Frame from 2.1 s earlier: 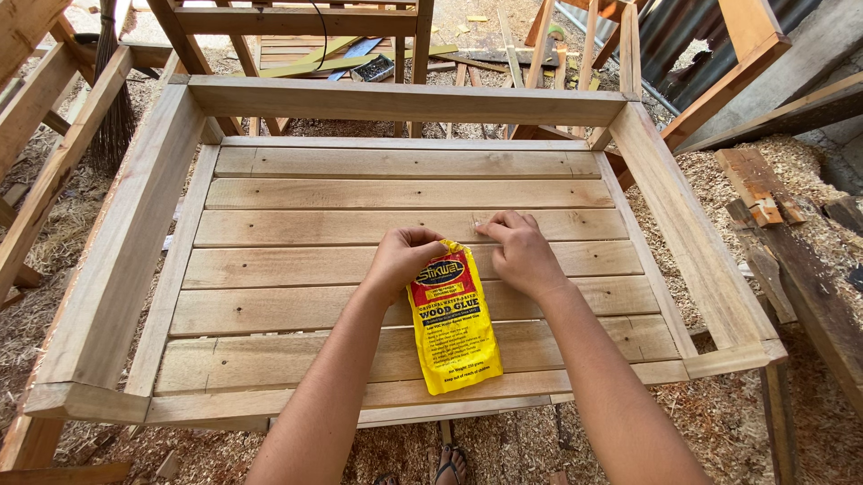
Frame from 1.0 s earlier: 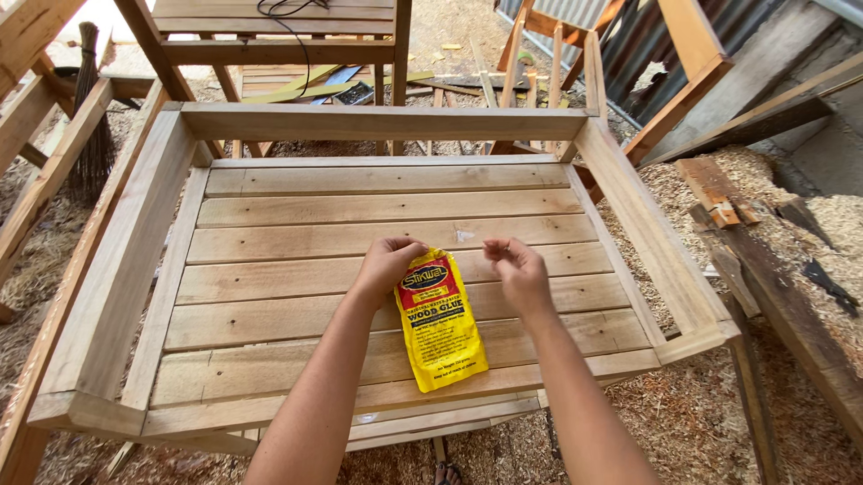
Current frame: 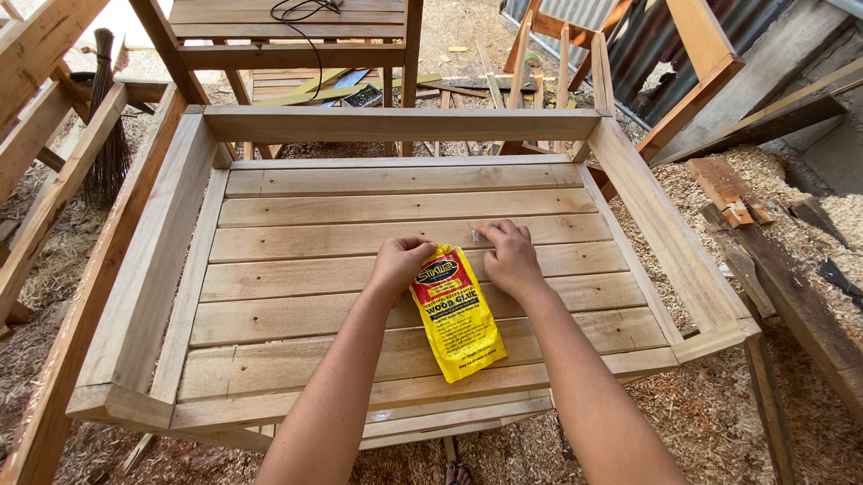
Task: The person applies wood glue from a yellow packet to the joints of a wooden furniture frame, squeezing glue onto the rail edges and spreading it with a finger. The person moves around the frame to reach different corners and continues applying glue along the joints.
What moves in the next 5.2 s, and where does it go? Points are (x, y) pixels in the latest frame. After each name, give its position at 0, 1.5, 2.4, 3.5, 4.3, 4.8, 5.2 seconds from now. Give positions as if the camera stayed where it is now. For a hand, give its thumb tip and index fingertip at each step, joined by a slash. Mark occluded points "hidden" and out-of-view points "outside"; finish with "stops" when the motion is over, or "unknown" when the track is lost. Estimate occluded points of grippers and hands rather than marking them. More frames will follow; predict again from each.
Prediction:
yellow wood glue packet: (454, 313) (453, 314) (452, 314) (448, 316) (450, 315) (451, 318) (485, 356)
left hand: (433, 244)/(437, 250) (433, 246)/(437, 251) (433, 245)/(438, 250) (430, 246)/(434, 251) (432, 245)/(436, 250) (428, 251)/(432, 252) (473, 280)/(478, 286)
right hand: (494, 252)/(477, 228) (488, 258)/(477, 232) (472, 258)/(472, 232) (477, 251)/(483, 223) (544, 277)/(583, 245) (526, 308)/(571, 272) (517, 325)/(539, 290)

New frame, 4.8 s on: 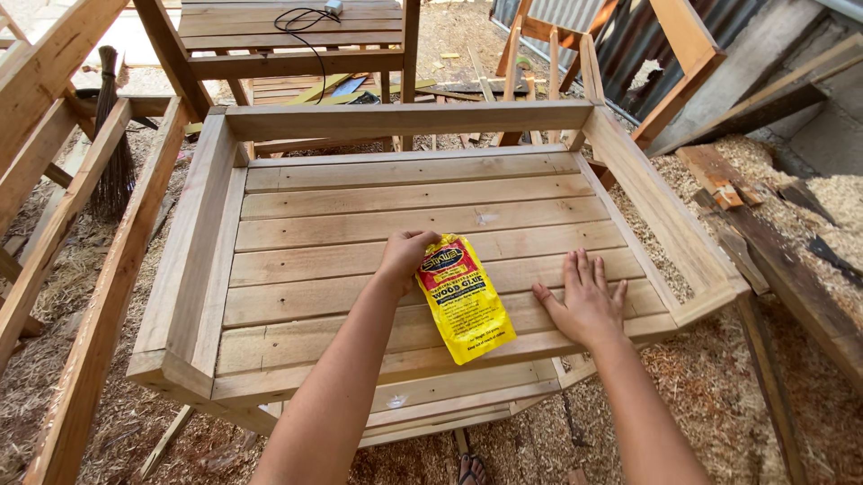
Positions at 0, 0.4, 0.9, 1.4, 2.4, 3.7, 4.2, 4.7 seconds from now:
yellow wood glue packet: (462, 298) (497, 331) (512, 364) (587, 417) (600, 457) outside outside outside
left hand: (438, 235)/(442, 237) (482, 260)/(486, 266) (498, 280)/(502, 286) (561, 335)/(561, 338) (587, 402)/(578, 398) outside outside outside
right hand: (533, 285)/(573, 250) (525, 299)/(544, 268) (553, 302)/(542, 290) (590, 369)/(584, 344) (597, 403)/(594, 377) outside outside outside

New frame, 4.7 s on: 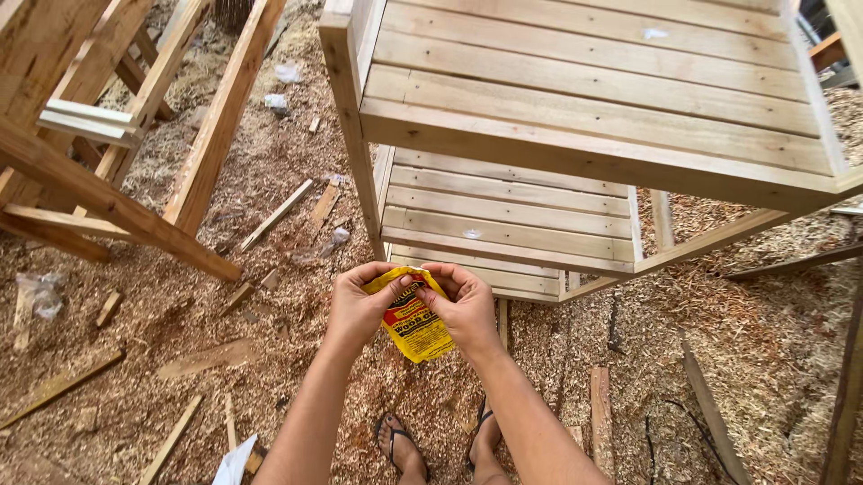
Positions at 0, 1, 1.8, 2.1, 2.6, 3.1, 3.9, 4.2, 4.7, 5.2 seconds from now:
yellow wood glue packet: (413, 315) (437, 238) (504, 195) (529, 143) (560, 79) (584, 52) (627, 122) (682, 148) (813, 159) outside
left hand: (407, 279)/(407, 271) (439, 178)/(436, 181) (490, 133)/(488, 143) (513, 76)/(509, 85) (509, 11)/(522, 33) outside (673, 61)/(666, 67) (747, 95)/(729, 105) outside/(861, 114) outside
right hand: (420, 290)/(420, 270) (453, 193)/(456, 174) (514, 135)/(509, 126) (543, 103)/(537, 91) (587, 46)/(584, 36) (621, 29)/(625, 17) (667, 106)/(690, 91) (744, 120)/(764, 97) outside outside

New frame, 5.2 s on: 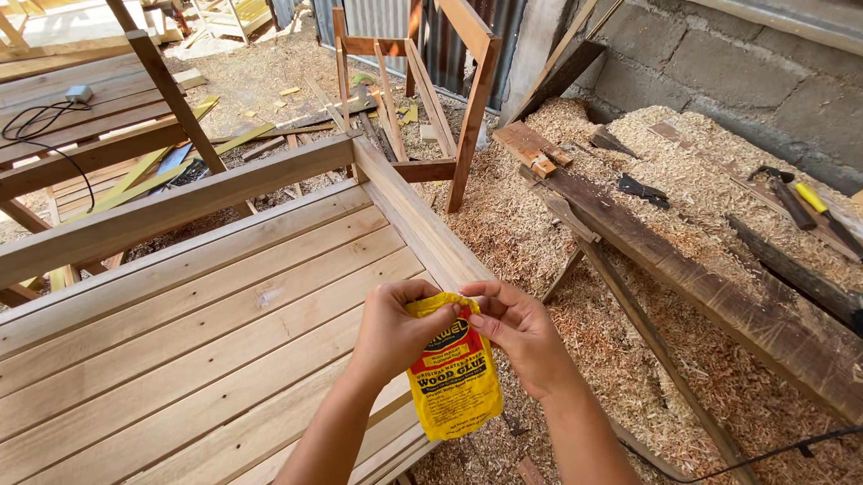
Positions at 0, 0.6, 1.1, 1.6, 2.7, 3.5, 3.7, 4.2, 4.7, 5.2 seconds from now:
yellow wood glue packet: (452, 366) (446, 357) (437, 355) (426, 376) (431, 382) (433, 380) (432, 376) (432, 372) (458, 361) (452, 368)
left hand: (456, 307)/(448, 312) (447, 291)/(440, 298) (447, 294)/(438, 300) (443, 310)/(437, 317) (453, 316)/(447, 324) (454, 312)/(447, 320) (453, 310)/(447, 317) (452, 302)/(449, 309) (471, 307)/(470, 312) (473, 308)/(466, 312)
right hand: (473, 321)/(464, 296) (464, 308)/(455, 283) (457, 315)/(451, 290) (515, 313)/(494, 287) (530, 309)/(504, 282) (524, 314)/(494, 282) (529, 321)/(495, 286) (551, 316)/(523, 289) (487, 321)/(482, 301) (485, 324)/(478, 308)

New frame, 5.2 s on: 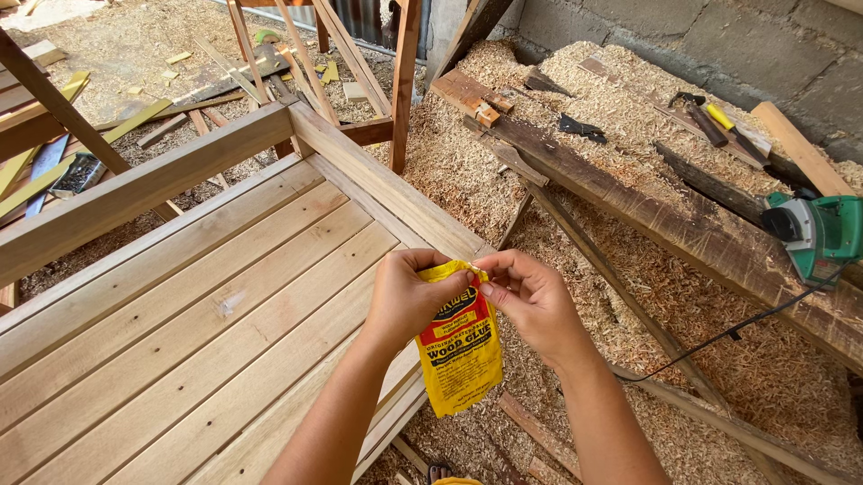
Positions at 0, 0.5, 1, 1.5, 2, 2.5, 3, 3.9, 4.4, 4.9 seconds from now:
yellow wood glue packet: (457, 339) (439, 353) (441, 352) (439, 352) (442, 349) (444, 346) (435, 340) (323, 339) (294, 344) (298, 315)
left hand: (468, 275)/(459, 281) (452, 285)/(446, 291) (455, 284)/(446, 290) (451, 284)/(445, 289) (451, 280)/(446, 285) (452, 277)/(446, 284) (442, 270)/(437, 276) (299, 279)/(302, 277) (271, 282)/(278, 284) (273, 244)/(277, 248)
right hand: (482, 290)/(473, 275) (516, 266)/(487, 247) (516, 267)/(487, 248) (516, 266)/(485, 249) (512, 264)/(483, 245) (519, 261)/(490, 243) (520, 258)/(492, 240) (316, 275)/(320, 234) (294, 281)/(286, 251) (312, 250)/(284, 235)

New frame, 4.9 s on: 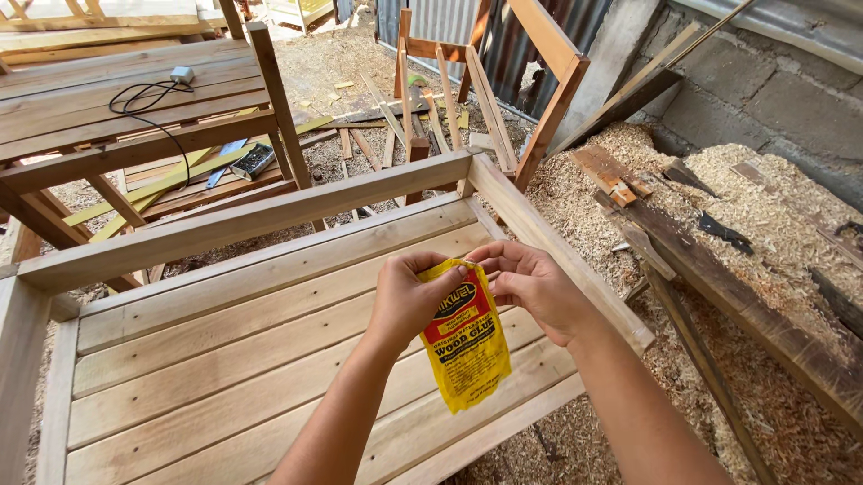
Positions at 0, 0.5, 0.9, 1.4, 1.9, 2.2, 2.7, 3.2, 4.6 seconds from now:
yellow wood glue packet: (462, 337) (473, 268) (481, 241) (480, 237) (479, 236) (481, 232) (473, 234) (472, 231) (472, 220)
left hand: (462, 269)/(459, 273) (467, 205)/(461, 213) (476, 185)/(469, 190) (472, 182)/(467, 189) (471, 182)/(466, 189) (473, 179)/(468, 186) (467, 180)/(461, 189) (467, 177)/(461, 186) (470, 168)/(462, 173)
right hand: (492, 284)/(471, 265) (510, 166)/(489, 153) (495, 165)/(475, 155) (506, 162)/(479, 154) (502, 161)/(478, 155) (504, 159)/(480, 154) (504, 157)/(479, 157) (513, 151)/(475, 156) (500, 181)/(474, 169)

